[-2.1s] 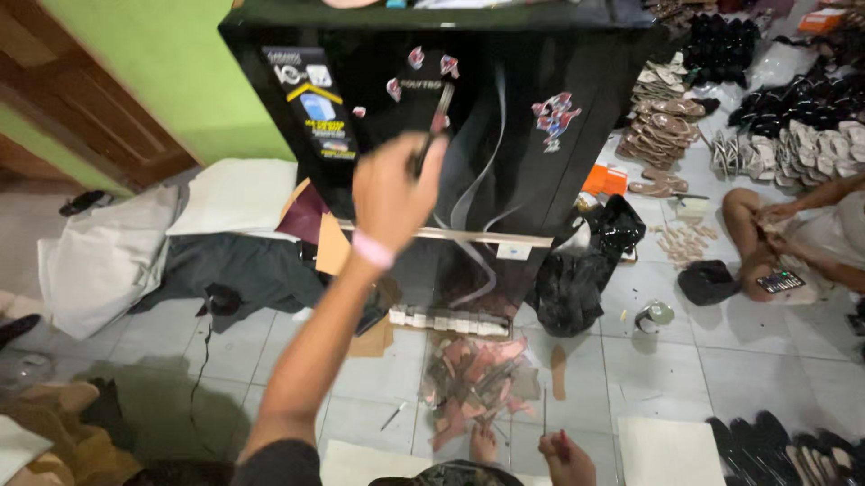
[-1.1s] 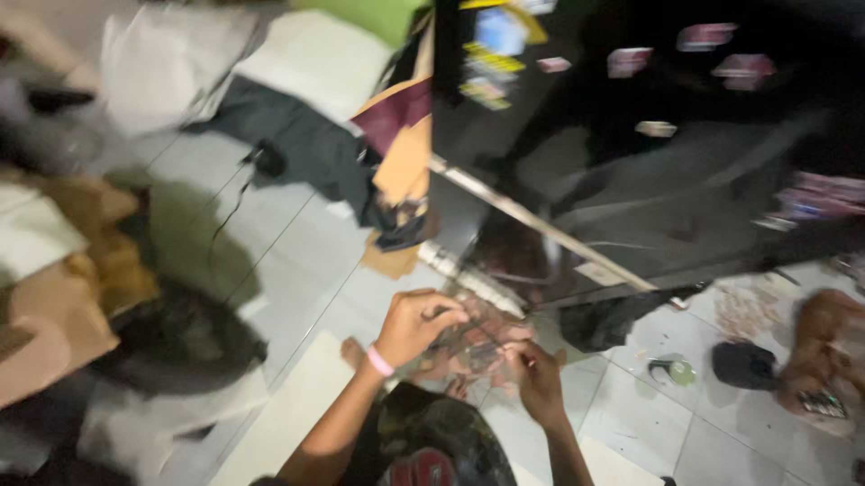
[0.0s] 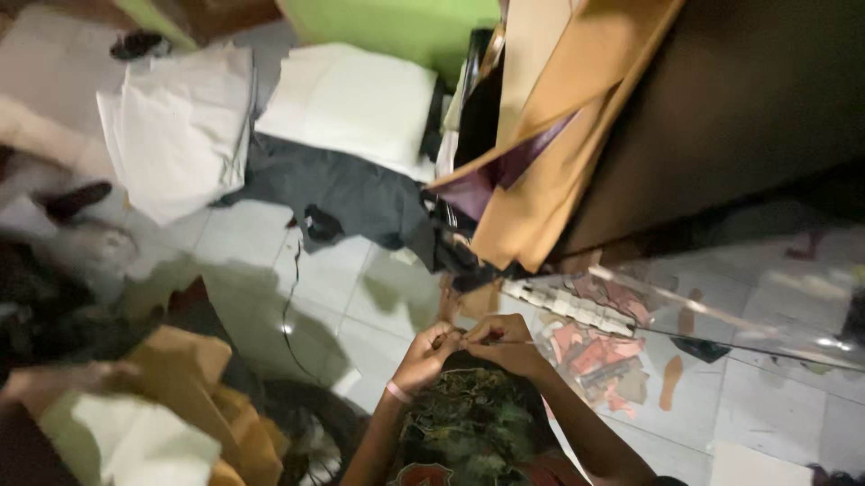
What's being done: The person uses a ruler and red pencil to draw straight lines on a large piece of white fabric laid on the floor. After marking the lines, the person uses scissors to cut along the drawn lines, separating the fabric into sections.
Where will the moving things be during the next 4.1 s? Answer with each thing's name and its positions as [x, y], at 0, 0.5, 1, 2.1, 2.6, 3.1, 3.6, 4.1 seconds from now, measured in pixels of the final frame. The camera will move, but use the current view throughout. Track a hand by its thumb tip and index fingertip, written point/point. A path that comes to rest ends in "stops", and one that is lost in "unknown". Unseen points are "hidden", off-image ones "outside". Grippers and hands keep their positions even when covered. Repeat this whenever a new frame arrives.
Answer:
red pen: hidden [545, 203] [594, 77] [619, 103] [506, 108] [501, 119] [489, 107] [485, 95]
thin pen refill: [503, 343] hidden hidden hidden hidden hidden [481, 28] [478, 26]
left hand: [459, 335]/[466, 340] [446, 226]/[448, 231] [397, 182]/[396, 188] [418, 158]/[421, 156] [502, 107]/[510, 101] [485, 66]/[488, 73] [477, 13]/[482, 26] [473, 11]/[477, 26]
right hand: [469, 347]/[474, 343] [518, 197]/[523, 199] [589, 68]/[594, 71] [601, 87]/[600, 92] [482, 139]/[491, 132] [472, 116]/[496, 106] [486, 107]/[490, 101] [481, 97]/[487, 90]

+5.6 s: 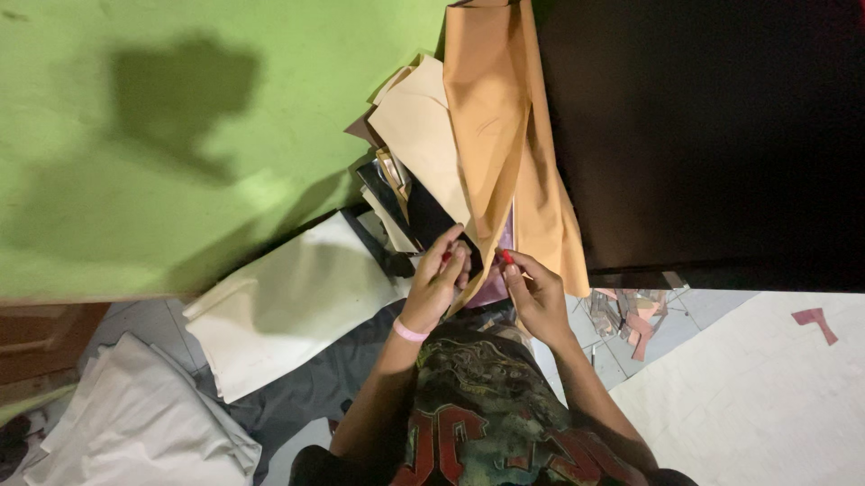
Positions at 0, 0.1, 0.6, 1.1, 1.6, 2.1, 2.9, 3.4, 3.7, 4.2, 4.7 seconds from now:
red pen: [508, 259] [505, 260] [495, 275] [486, 279] [481, 279] [486, 273] [616, 362] outside outside outside outside
left hand: [464, 252]/[466, 228] [461, 258]/[466, 228] [445, 259]/[435, 218] [452, 273]/[429, 220] [468, 278]/[439, 222] [476, 274]/[476, 256] [620, 362]/[623, 353] outside outside outside outside
right hand: [508, 268]/[499, 253] [506, 270]/[498, 254] [500, 285]/[490, 266] [497, 290]/[487, 272] [494, 293]/[484, 272] [496, 283]/[493, 266] [616, 376]/[603, 369] outside outside outside outside

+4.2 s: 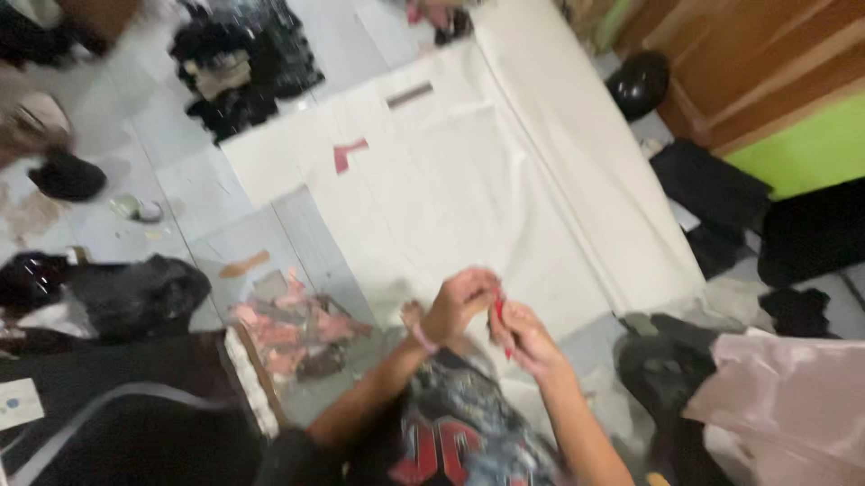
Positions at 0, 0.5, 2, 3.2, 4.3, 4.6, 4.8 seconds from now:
red pen: [501, 321] [532, 128] [439, 27] [392, 101] [426, 80] [415, 61] [407, 73]
gray slotted ruler: [409, 94] [409, 94] [409, 94] [403, 110] [402, 112] [399, 103] [396, 97]
left hand: [493, 296]/[497, 281] [528, 130]/[528, 130] [439, 78]/[427, 90] [426, 103]/[400, 117] [427, 105]/[401, 118] [422, 95]/[396, 109] [419, 91]/[393, 106]
right hand: [502, 302]/[493, 321] [535, 122]/[528, 140] [446, 27]/[438, 29] [395, 100]/[390, 106] [428, 77]/[426, 85] [415, 62]/[415, 65] [415, 75]/[405, 76]

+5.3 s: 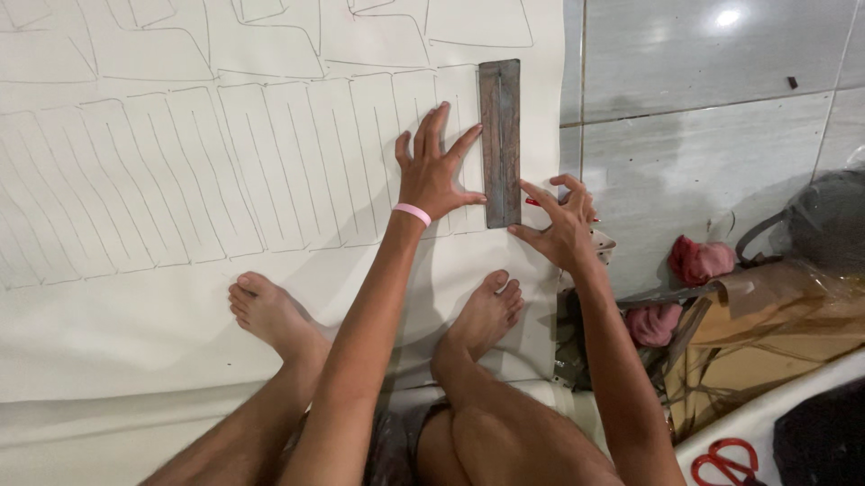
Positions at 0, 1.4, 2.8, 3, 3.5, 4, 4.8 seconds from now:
red pen: [535, 201] [611, 168] [546, 109] [533, 226] [517, 247] [546, 133] [582, 188]
gray slotted ruler: [501, 143] [501, 145] [501, 145] [501, 146] [500, 145] [500, 144] [536, 142]
left hand: [490, 208]/[487, 123] [487, 214]/[487, 135] [489, 210]/[505, 108] [488, 213]/[503, 111] [487, 209]/[503, 109] [486, 211]/[488, 108] [518, 212]/[516, 116]
right hand: [505, 232]/[516, 178] [586, 166]/[593, 155] [550, 117]/[538, 100] [543, 226]/[530, 202] [530, 255]/[514, 235] [545, 145]/[535, 125] [569, 210]/[581, 181]

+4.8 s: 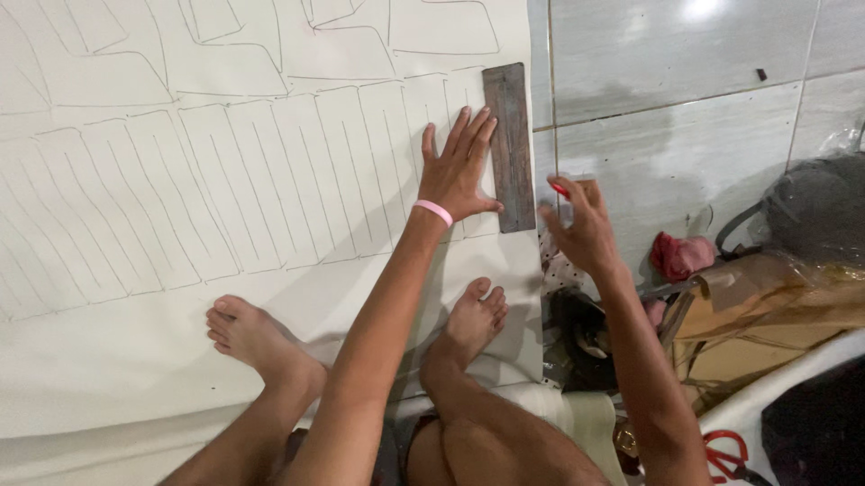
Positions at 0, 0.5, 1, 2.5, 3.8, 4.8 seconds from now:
red pen: [560, 189] [543, 201] [541, 203] [528, 69] [571, 232] [504, 357]
gray slotted ruler: [510, 147] [509, 146] [508, 144] [510, 150] [508, 143] [341, 139]
left hand: [498, 217]/[489, 121] [497, 215]/[489, 118] [496, 215]/[487, 117] [500, 214]/[521, 117] [497, 214]/[519, 113] [371, 170]/[364, 144]
right hand: [548, 212]/[558, 182] [523, 237]/[533, 184] [521, 234]/[532, 184] [534, 66]/[522, 62] [574, 242]/[565, 226] [538, 348]/[524, 330]

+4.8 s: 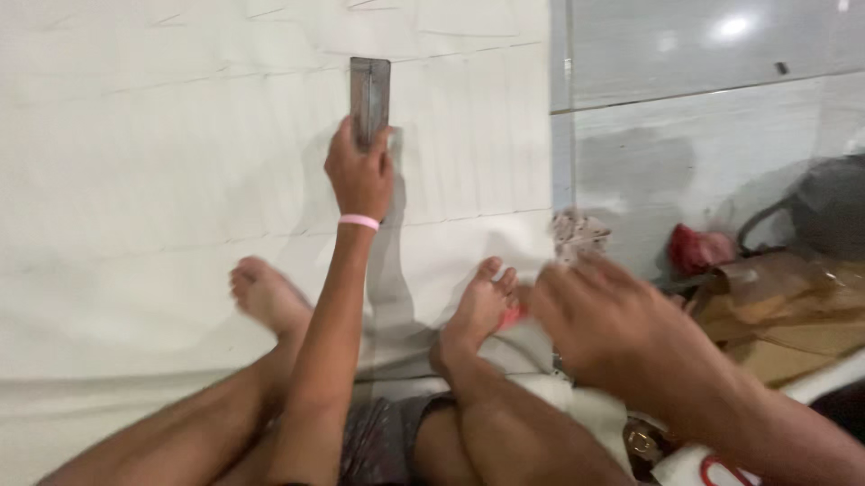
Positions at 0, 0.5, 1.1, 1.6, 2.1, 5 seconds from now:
red pen: [512, 317] outside [418, 190] [450, 182] [435, 85] hidden
gray slotted ruler: [370, 121] [350, 128] outside outside outside hidden
left hand: [396, 153]/[391, 127] [361, 178]/[327, 158] [324, 3]/outside outside outside [667, 354]/[667, 368]
right hand: [547, 310]/[533, 292] outside/[393, 450] [427, 215]/[412, 194] [450, 197]/[457, 187] [440, 98]/[441, 90] [503, 36]/[496, 48]

